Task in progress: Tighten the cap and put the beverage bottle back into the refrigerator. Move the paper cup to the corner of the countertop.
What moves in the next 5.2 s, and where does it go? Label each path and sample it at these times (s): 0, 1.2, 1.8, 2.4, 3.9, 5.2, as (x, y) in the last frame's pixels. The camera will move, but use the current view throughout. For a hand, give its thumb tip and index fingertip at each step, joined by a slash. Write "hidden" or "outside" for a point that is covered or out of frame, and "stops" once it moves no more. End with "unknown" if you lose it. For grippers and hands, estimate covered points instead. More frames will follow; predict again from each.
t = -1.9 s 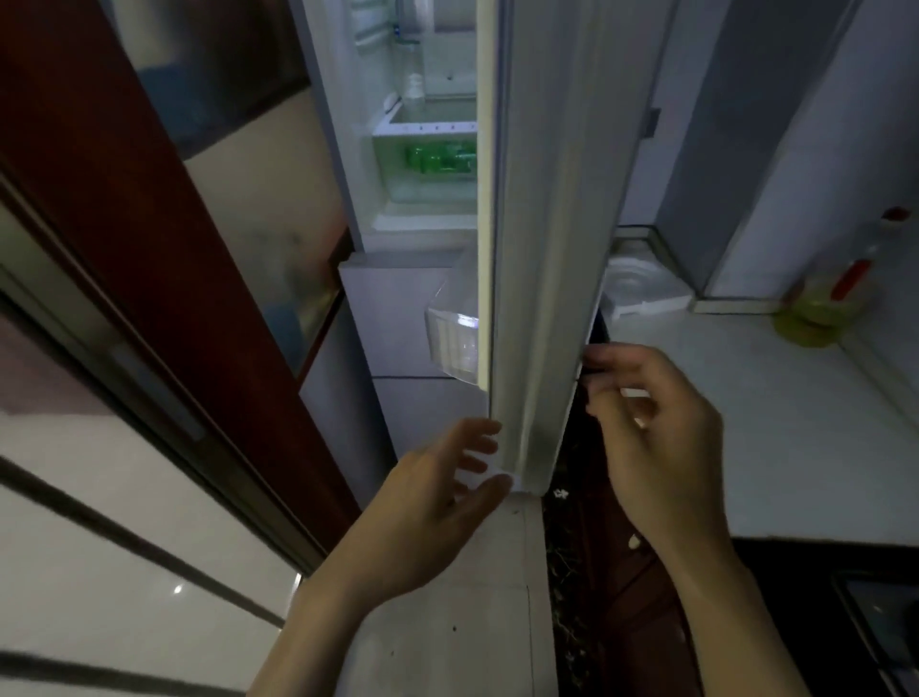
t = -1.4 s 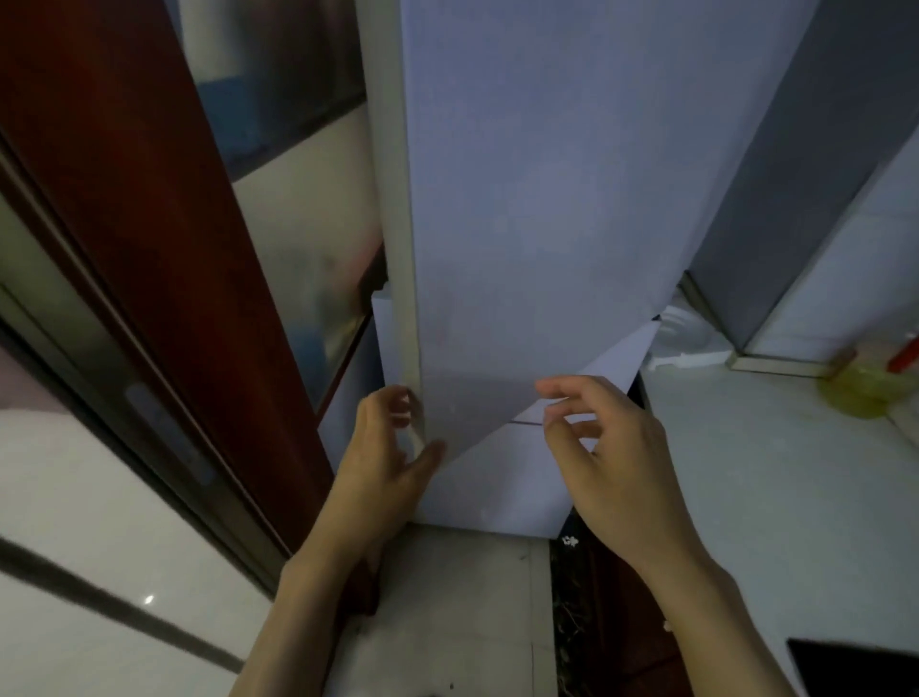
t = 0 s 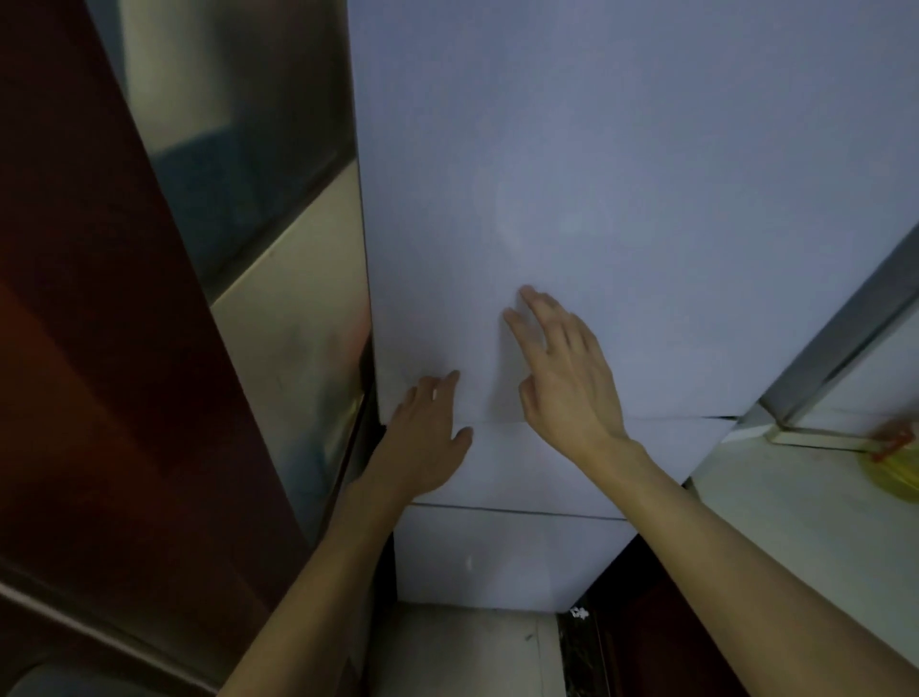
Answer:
upper refrigerator door: (603, 201) (738, 275) hidden hidden hidden hidden
left hand: (471, 421)/(453, 364) (768, 610)/(765, 558) unknown
right hand: (543, 380)/(518, 311) outside/(893, 676) unknown

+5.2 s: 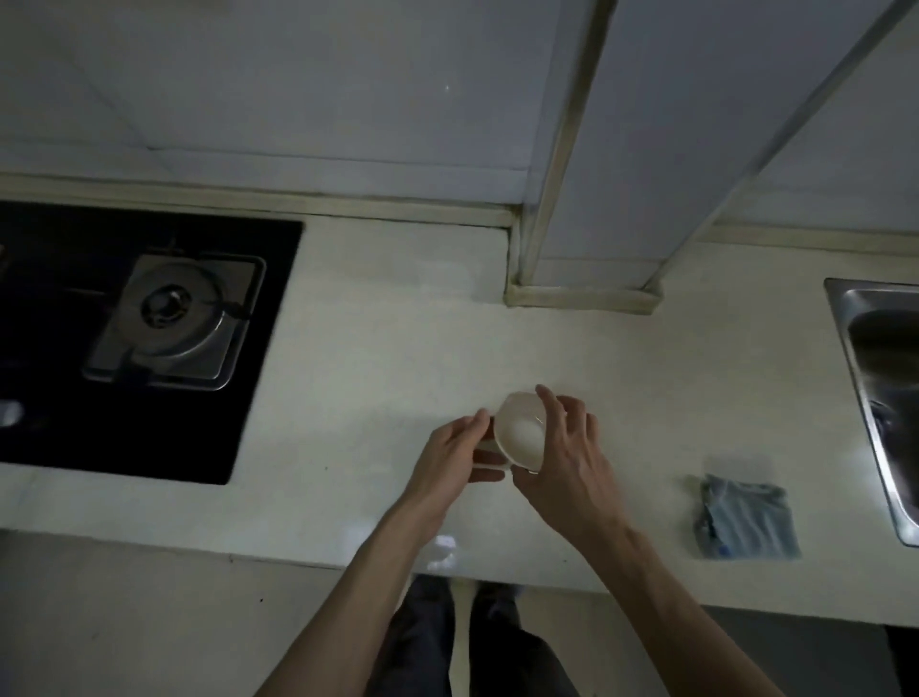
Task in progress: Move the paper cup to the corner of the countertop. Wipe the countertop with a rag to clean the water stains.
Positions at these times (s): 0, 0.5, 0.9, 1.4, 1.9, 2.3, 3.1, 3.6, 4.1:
white paper cup with red logo: (523, 431) (461, 293) (410, 222) stops
blue-gray rag: (747, 519) (747, 519) (747, 519) (747, 519) (747, 519) (747, 519) (755, 538) (857, 594) (857, 515)
left hand: (486, 408)/(507, 427) (410, 267)/(434, 284) (354, 200)/(378, 213) (342, 203)/(355, 207) (476, 431)/(486, 443) (668, 593)/(673, 564) (719, 669)/(699, 585) (702, 665)/(694, 587) (788, 558)/(783, 505)
right hand: (512, 468)/(542, 385) (442, 325)/(463, 247) (389, 243)/(407, 174) (404, 231)/(422, 171) (617, 596)/(612, 565) (728, 612)/(738, 580) (749, 619)/(745, 544) (831, 672)/(845, 596) (861, 585)/(857, 506)

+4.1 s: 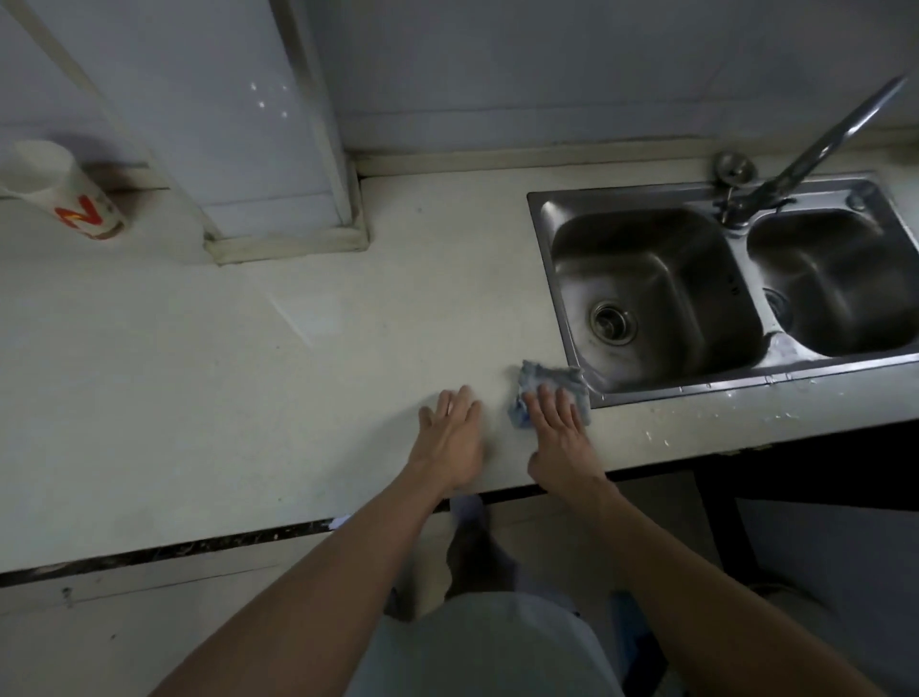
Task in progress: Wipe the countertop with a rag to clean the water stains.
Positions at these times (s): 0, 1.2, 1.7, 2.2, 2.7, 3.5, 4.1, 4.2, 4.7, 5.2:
blue-gray rag: (550, 394) (507, 182) (393, 185) (504, 192) (417, 215) (520, 240) (450, 268) (495, 265) (431, 285) (530, 306)
left hand: (470, 443)/(474, 399) (452, 351)/(444, 313) (451, 354)/(442, 311) (449, 360)/(444, 313) (451, 360)/(438, 324) (457, 418)/(445, 386) (447, 452)/(438, 411) (449, 452)/(438, 410) (453, 470)/(444, 433) (446, 489)/(441, 448)
right hand: (543, 451)/(536, 385) (490, 214)/(491, 178) (361, 219)/(370, 180) (507, 240)/(488, 193) (406, 258)/(398, 211) (500, 279)/(501, 236) (464, 306)/(431, 265) (507, 309)/(477, 264) (419, 328)/(410, 282) (538, 353)/(514, 304)

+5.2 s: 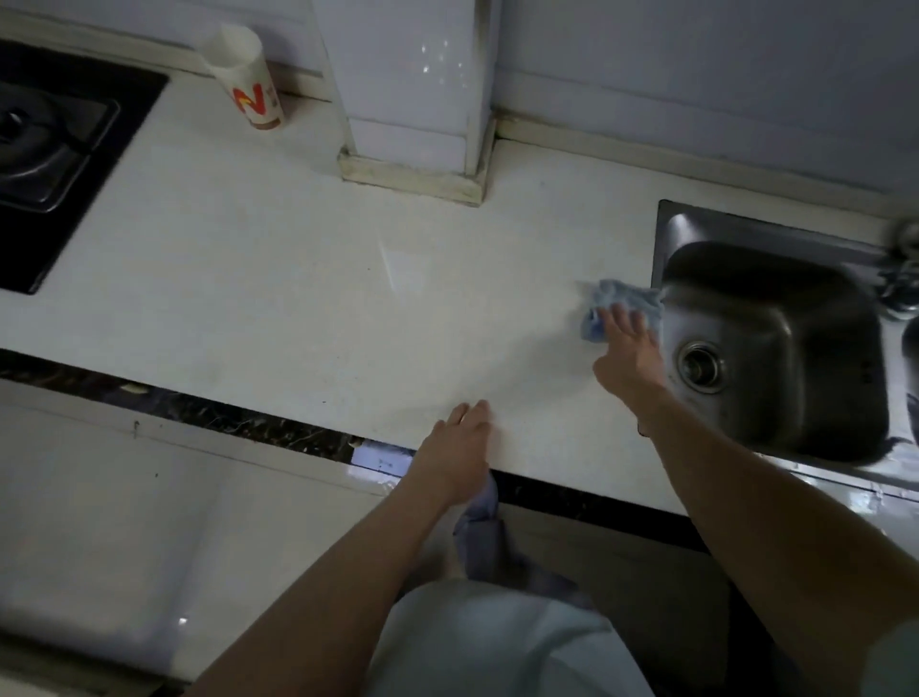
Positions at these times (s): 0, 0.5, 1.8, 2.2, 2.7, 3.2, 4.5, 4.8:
blue-gray rag: (622, 312) (456, 339) (440, 423) (431, 320) (454, 211) (338, 195) (299, 286) (402, 358)
left hand: (473, 454)/(482, 415) (434, 485)/(445, 442) (348, 474)/(368, 440) (338, 416)/(359, 395) (309, 314)/(323, 279) (315, 317)/(324, 279) (213, 420)/(236, 383) (207, 429)/(233, 406)
right hand: (613, 361)/(606, 304) (465, 385)/(440, 338) (406, 471)/(425, 410) (416, 371)/(418, 312) (421, 247)/(443, 197) (332, 238)/(320, 189) (292, 340)/(286, 293) (387, 408)/(394, 348)

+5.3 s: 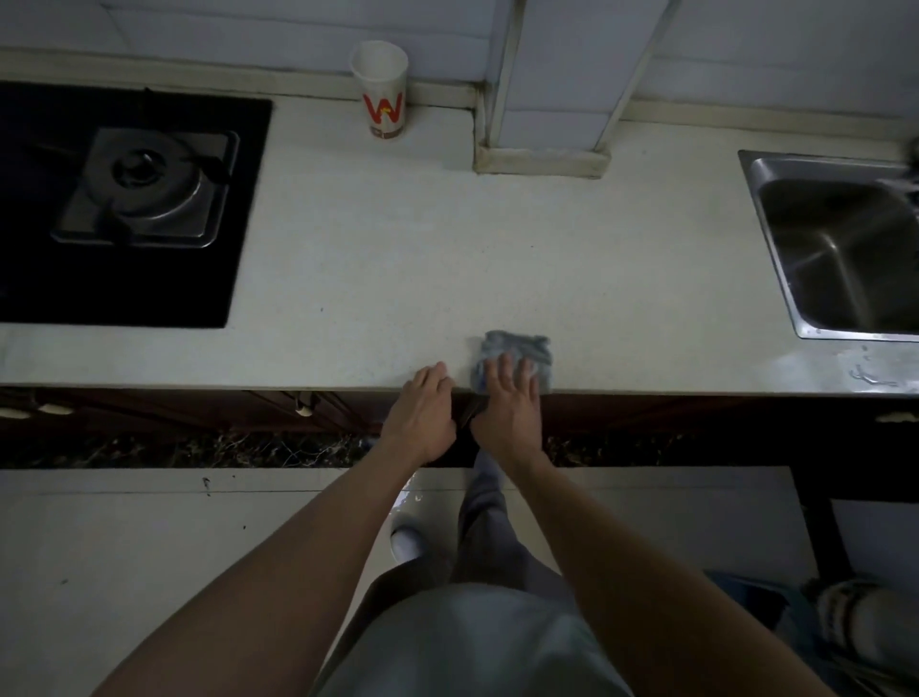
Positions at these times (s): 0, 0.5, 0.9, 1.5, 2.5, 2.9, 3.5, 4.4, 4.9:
blue-gray rag: (514, 361) (466, 342) (453, 256) (447, 124) (386, 230) (389, 351) (359, 307) (388, 145) (351, 216)
left hand: (451, 413)/(449, 376) (422, 398)/(424, 384) (412, 341)/(421, 319) (401, 269)/(403, 248) (323, 361)/(332, 346) (295, 403)/(309, 371) (288, 371)/(299, 366) (308, 270)/(317, 247) (236, 354)/(249, 323)
right hand: (486, 409)/(494, 355) (440, 390)/(445, 335) (441, 304)/(437, 250) (428, 152)/(433, 129) (376, 277)/(368, 229) (366, 402)/(377, 348) (338, 351)/(344, 296) (373, 187)/(371, 144) (334, 264)/(337, 215)

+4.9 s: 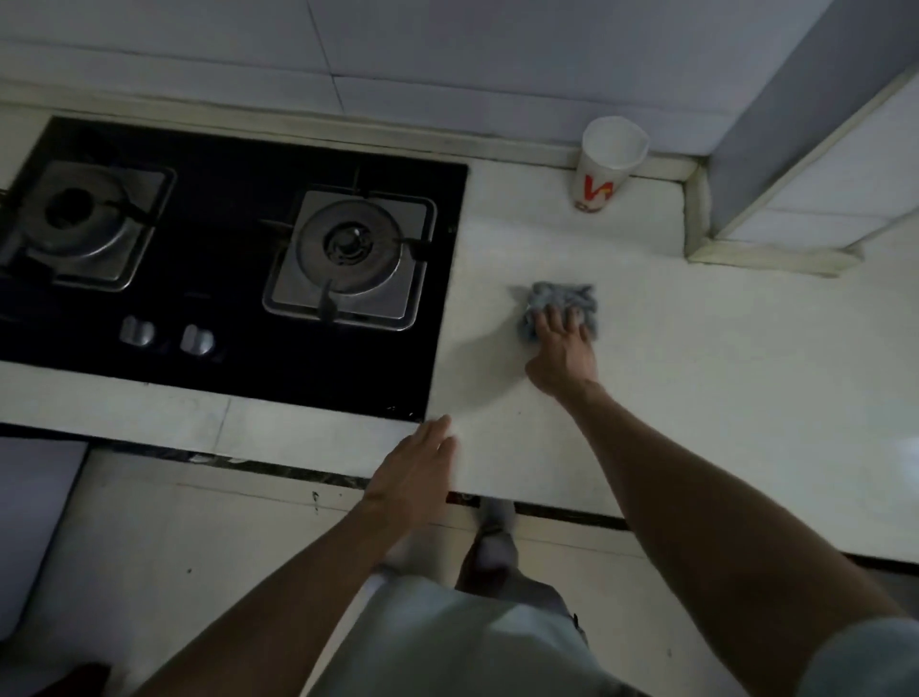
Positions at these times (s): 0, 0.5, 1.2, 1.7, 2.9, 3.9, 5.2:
blue-gray rag: (559, 310) (458, 457) (464, 368) (486, 213) (542, 174) (588, 446) (472, 297)
left hand: (445, 465)/(452, 425) (392, 515)/(408, 460) (415, 452)/(424, 440) (477, 349)/(482, 305) (475, 340)/(485, 309) (419, 487)/(432, 460) (449, 457)/(446, 424)
right hand: (535, 362)/(539, 306) (421, 506)/(439, 444) (427, 410)/(445, 356) (468, 259)/(466, 209) (523, 203)/(525, 169) (565, 496)/(571, 443) (469, 337)/(452, 294)

